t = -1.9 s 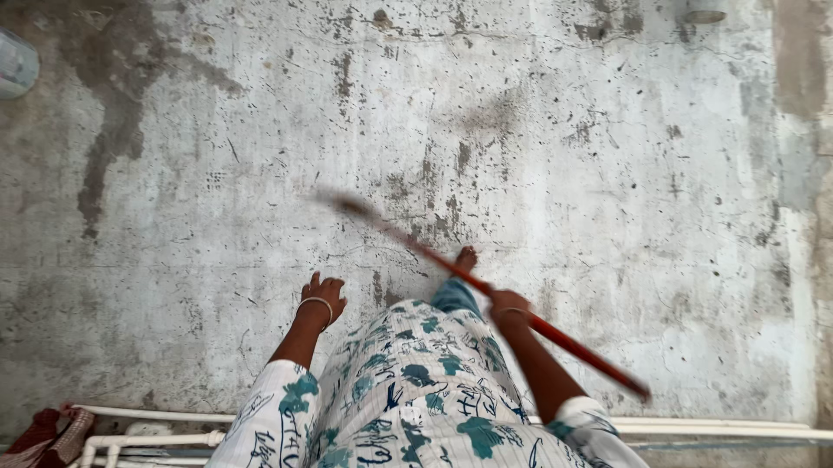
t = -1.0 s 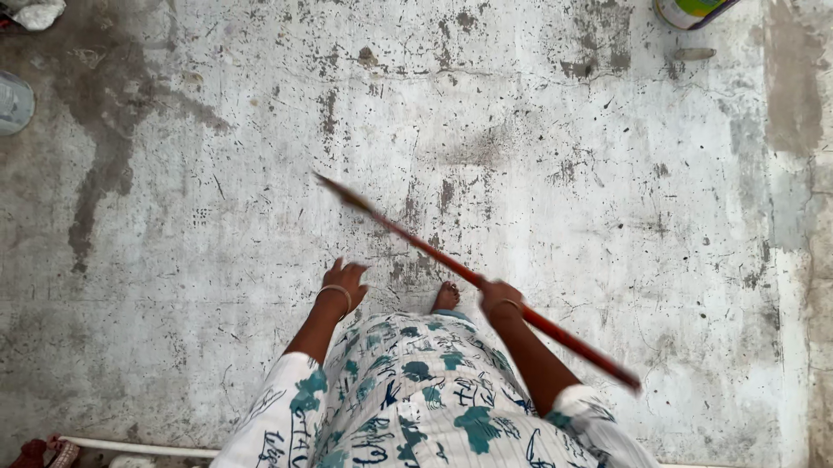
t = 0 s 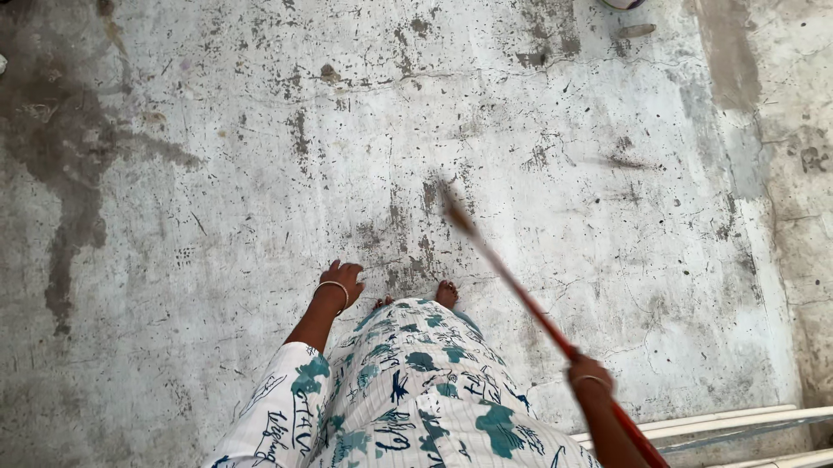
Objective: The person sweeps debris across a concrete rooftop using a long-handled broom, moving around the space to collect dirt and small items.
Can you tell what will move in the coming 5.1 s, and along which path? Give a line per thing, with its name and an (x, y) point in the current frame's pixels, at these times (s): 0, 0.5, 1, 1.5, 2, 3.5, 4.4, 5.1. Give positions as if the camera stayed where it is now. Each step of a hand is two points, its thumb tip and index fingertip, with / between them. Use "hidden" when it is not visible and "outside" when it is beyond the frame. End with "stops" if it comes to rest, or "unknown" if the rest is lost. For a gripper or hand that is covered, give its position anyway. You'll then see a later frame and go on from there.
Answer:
long red-handled broom: (541, 320) (453, 271) (444, 258) (478, 245) (374, 251) (579, 177) (558, 139) (369, 76)
left hand: (362, 286)/(359, 268) (330, 300)/(324, 289) (280, 339)/(273, 330) (295, 312)/(290, 301) (276, 337)/(270, 326) (343, 220)/(336, 197) (335, 178)/(340, 168) (294, 112)/(292, 92)
right hand: (574, 365)/(572, 352) (495, 325)/(496, 300) (478, 297)/(482, 290) (508, 299)/(512, 292) (421, 280)/(412, 264) (589, 220)/(595, 219) (572, 171)/(575, 175) (418, 106)/(409, 98)

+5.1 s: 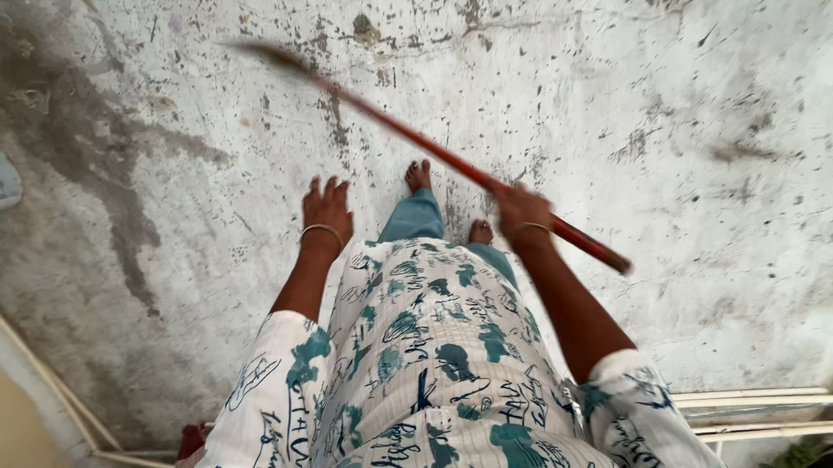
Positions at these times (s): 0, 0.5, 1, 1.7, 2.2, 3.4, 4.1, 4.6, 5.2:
long red-handled broom: (440, 152) (647, 165) (413, 101) (810, 45) (807, 84) (550, 199) (628, 272) (766, 342) (661, 373)
left hand: (349, 215)/(343, 182) (327, 201)/(318, 177) (340, 190)/(334, 167) (452, 84)/(450, 55) (448, 54)/(446, 27) (434, 130)/(433, 98) (477, 230)/(474, 204) (468, 286)/(466, 256) (543, 266)/(545, 242)
right hand: (505, 211)/(493, 187) (635, 253)/(649, 229) (468, 123)/(460, 109) (764, 136)/(774, 129) (791, 157)/(788, 154) (605, 277)/(599, 244) (657, 355)/(651, 319) (758, 395)/(766, 379) (703, 439)/(696, 407)

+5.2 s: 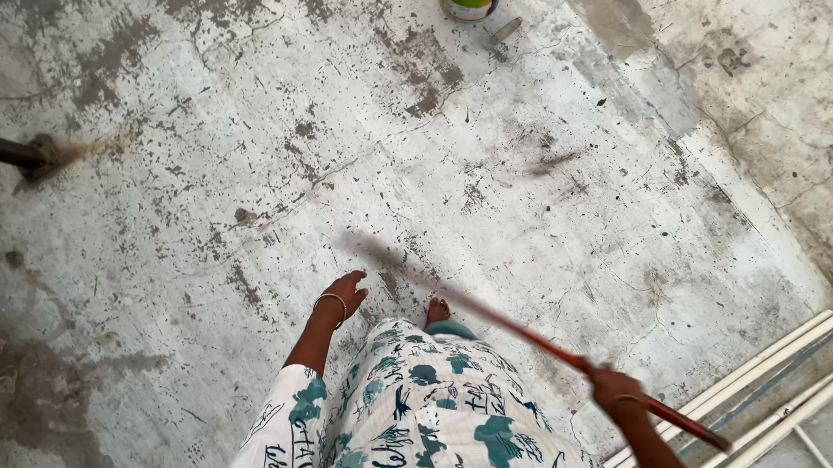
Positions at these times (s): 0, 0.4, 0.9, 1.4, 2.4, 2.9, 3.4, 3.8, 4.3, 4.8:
long red-handled broom: (534, 338) (610, 259) (488, 231) (551, 322) (605, 280) (538, 237) (461, 201) (558, 156) (608, 189) (557, 176)
left hand: (365, 292)/(362, 275) (342, 309)/(336, 295) (345, 297)/(342, 284) (332, 336)/(326, 326) (343, 301)/(339, 289) (345, 222)/(343, 214) (327, 181)/(327, 173) (346, 172)/(345, 166) (406, 123)/(404, 117) (415, 132)/(412, 123)
right hand: (599, 379)/(582, 354) (659, 357)/(670, 334) (534, 308)/(538, 293) (577, 330)/(583, 325) (604, 296)/(614, 279) (545, 250)/(548, 241) (475, 209)/(468, 198) (561, 181)/(571, 170) (628, 202)/(619, 190) (577, 190)/(562, 175)

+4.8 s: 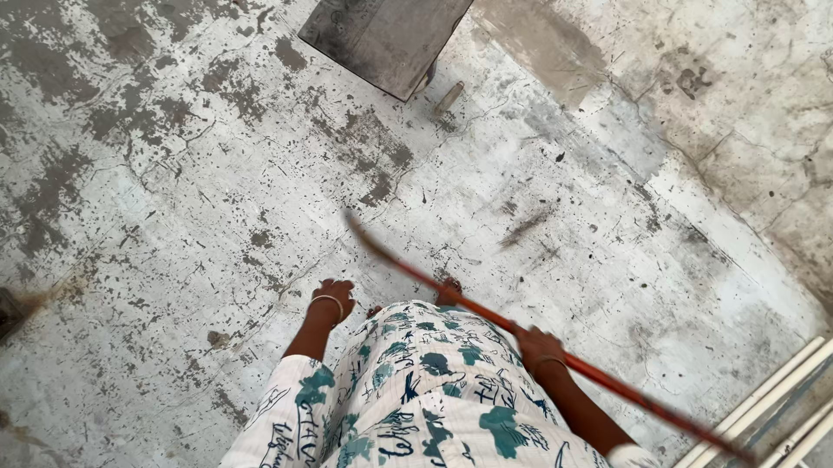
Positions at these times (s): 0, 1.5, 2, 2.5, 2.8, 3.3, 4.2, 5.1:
long red-handled broom: (508, 325) (530, 202) (547, 221) (544, 232) (562, 292) (524, 252) (533, 264) (444, 327)
left hand: (354, 301)/(351, 286) (343, 341)/(342, 328) (443, 262)/(462, 237) (437, 291)/(452, 270) (520, 231)/(570, 209) (358, 219)/(370, 208) (371, 156)/(396, 148) (320, 169)/(330, 174)
right hand: (529, 344)/(513, 321) (546, 228)/(549, 210) (566, 252)/(561, 226) (589, 283)/(584, 262) (602, 312)/(591, 292) (550, 283)/(544, 259) (527, 292)/(542, 280) (425, 351)/(441, 347)

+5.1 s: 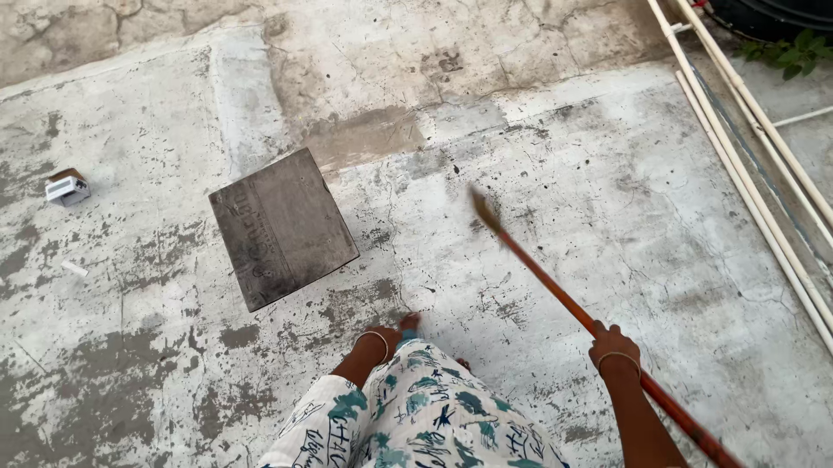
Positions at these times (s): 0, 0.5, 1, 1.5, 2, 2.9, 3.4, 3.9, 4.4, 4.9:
long red-handled broom: (583, 319) (565, 408) (447, 301) (474, 405) (444, 282) (489, 254) (552, 361) (530, 250) (557, 280) (520, 246)
left hand: (389, 352)/(395, 346) (367, 330)/(389, 321) (300, 300)/(308, 292) (326, 281)/(335, 272) (298, 282)/(305, 273) (357, 264)/(365, 257) (409, 252)/(413, 250) (387, 224)/(389, 221) (400, 184)/(404, 183) (383, 170)/(386, 171)
right hand: (600, 344)/(599, 331) (563, 450)/(572, 452) (442, 326)/(454, 323) (461, 455)/(479, 449) (451, 327)/(458, 319) (498, 283)/(500, 283) (551, 386)/(559, 381) (535, 283)/(543, 277) (550, 303)/(557, 305) (517, 271)/(521, 274)

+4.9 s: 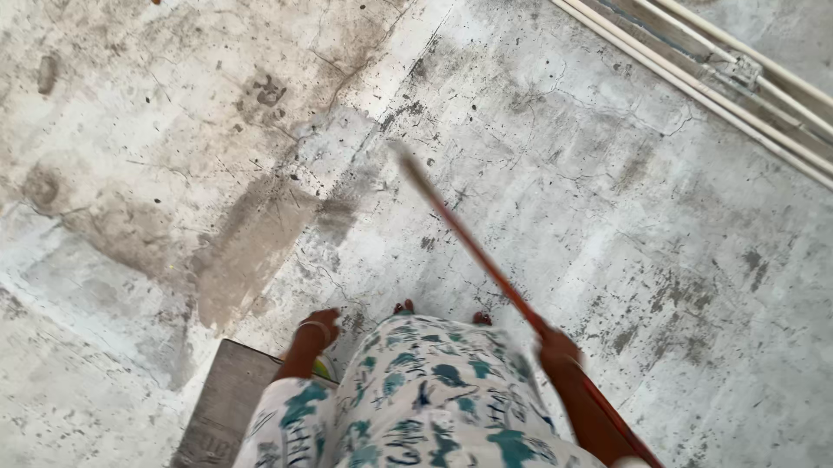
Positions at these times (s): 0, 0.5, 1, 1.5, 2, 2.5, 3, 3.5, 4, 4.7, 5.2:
long red-handled broom: (518, 302) (634, 344) (573, 247) (722, 320) (685, 315) (616, 225) (743, 299) (567, 177) (704, 200) (624, 124) (670, 120)
left hand: (337, 328)/(337, 318) (382, 306)/(381, 293) (461, 264)/(459, 251) (486, 245)/(483, 234) (480, 247)/(476, 237) (474, 248)/(469, 238) (476, 198)/(473, 192) (446, 159)/(442, 152) (415, 186)/(409, 180) (428, 165)/(422, 157) (423, 162)/(414, 157)
right hand: (537, 334)/(539, 328) (633, 365)/(638, 370) (599, 287)/(610, 289) (729, 394)/(735, 379) (685, 348)/(683, 334) (637, 262)/(639, 248) (722, 317)/(734, 319) (591, 206)/(587, 189) (679, 217)/(692, 224) (634, 183)/(647, 160) (662, 129)/(671, 124)

